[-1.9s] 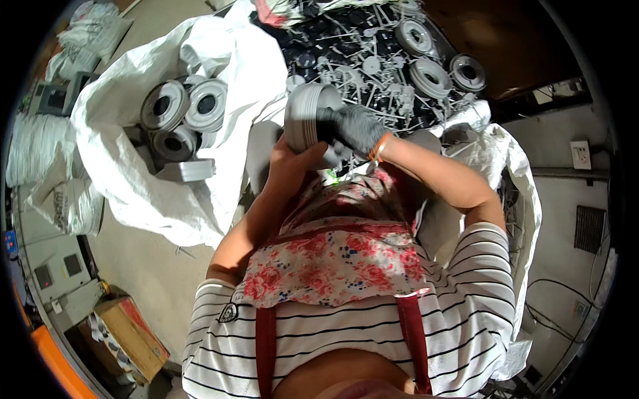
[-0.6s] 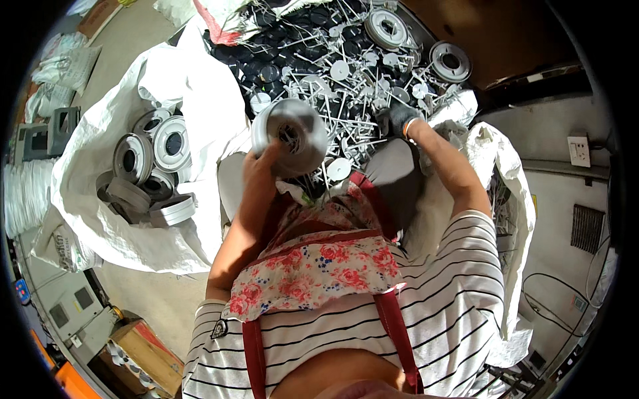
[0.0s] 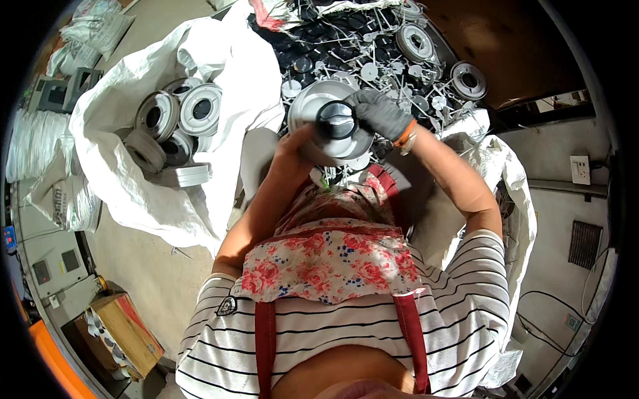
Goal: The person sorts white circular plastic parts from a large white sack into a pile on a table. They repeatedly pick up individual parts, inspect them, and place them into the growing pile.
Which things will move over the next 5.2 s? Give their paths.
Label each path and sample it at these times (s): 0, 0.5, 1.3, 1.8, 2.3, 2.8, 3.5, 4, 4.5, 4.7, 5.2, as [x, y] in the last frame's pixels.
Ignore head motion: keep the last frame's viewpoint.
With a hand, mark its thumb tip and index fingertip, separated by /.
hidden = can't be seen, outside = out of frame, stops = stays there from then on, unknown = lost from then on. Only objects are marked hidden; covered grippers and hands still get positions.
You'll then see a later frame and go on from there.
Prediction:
grey round plastic lid: [330, 123] [309, 134] [298, 126] [160, 96] [184, 95] stops
grey round plastic lid: [414, 42] [414, 42] [414, 42] [414, 42] [397, 49] [310, 93] [291, 106] [317, 107] [304, 132] [298, 133] [162, 118]
grey round plastic lid: [467, 81] [467, 81] [467, 81] [467, 81] [467, 81] [470, 85] [332, 116] [332, 116] [353, 123] [361, 127] [374, 132]
black plastic cap: [336, 120] [319, 134] [310, 131] [246, 109] [184, 94] stops
black plastic cap: hidden hidden hidden hidden hidden hidden hidden [336, 90] [307, 133] [300, 132] [154, 120]
left hand: [302, 128]/[321, 124] [293, 142]/[303, 138] [313, 158]/[306, 137] [208, 110]/[175, 95] [345, 93]/[363, 66] [319, 112]/[309, 99] [310, 118]/[297, 103] [313, 109]/[319, 106] [288, 139]/[297, 133] [290, 148]/[289, 141] [245, 131]/[208, 106]
right hand: [347, 109]/[342, 110] [319, 154]/[306, 117] [311, 139]/[303, 130] [389, 57]/[402, 52] [395, 72]/[391, 65] [440, 87]/[444, 85] [370, 56]/[392, 56] [339, 105]/[334, 71] [306, 139]/[299, 121] [300, 148]/[315, 136] [385, 136]/[380, 125]

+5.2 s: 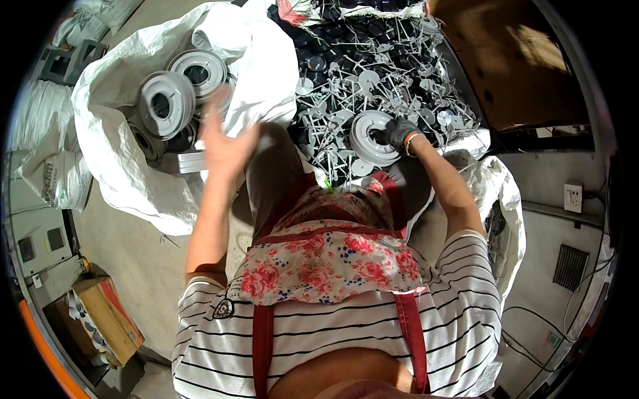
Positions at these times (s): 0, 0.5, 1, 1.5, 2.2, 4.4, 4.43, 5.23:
grey round plastic lid: [165, 104] [202, 145] stops
grey round plastic lid: [375, 138] [299, 132] [270, 128] [308, 128] [311, 159] [137, 103] stops
grey round plastic lid: hidden hidden hidden hidden [392, 81] [305, 123] [318, 123] [298, 152]
black plastic cap: hidden hidden [332, 99] [319, 124] [316, 150] [137, 104] stops
black plastic cap: hidden hidden hidden hidden hidden [324, 110] [329, 115] [316, 147]
left hand: [257, 126]/[220, 96] [303, 159]/[300, 140] [274, 135]/[275, 130] [295, 128]/[304, 126] [301, 154]/[312, 152] [310, 128]/[315, 124] [314, 129]/[319, 123] [306, 170]/[307, 161]
right hand: [386, 143]/[382, 132] [329, 102]/[332, 100] [339, 95]/[341, 82] [317, 133]/[320, 110] [317, 167]/[307, 149] [339, 121]/[338, 105] [336, 130]/[334, 108] [311, 166]/[307, 130]

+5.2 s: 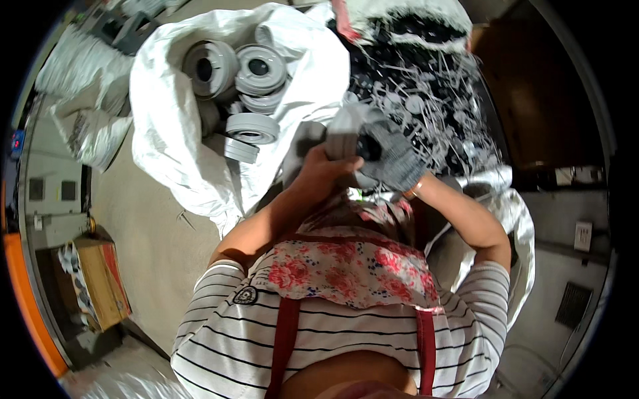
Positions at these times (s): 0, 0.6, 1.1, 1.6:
grey round plastic lid: [354, 145] [356, 168] [329, 127] [299, 81]
black plastic cap: [367, 147] [354, 175] [325, 123] [299, 83]
left hand: [357, 162]/[358, 157] [334, 165]/[339, 163] [322, 158]/[303, 113] [328, 153]/[326, 125]
right hand: [360, 163]/[362, 130] [348, 176]/[344, 167] [333, 149]/[326, 144] [344, 137]/[349, 137]

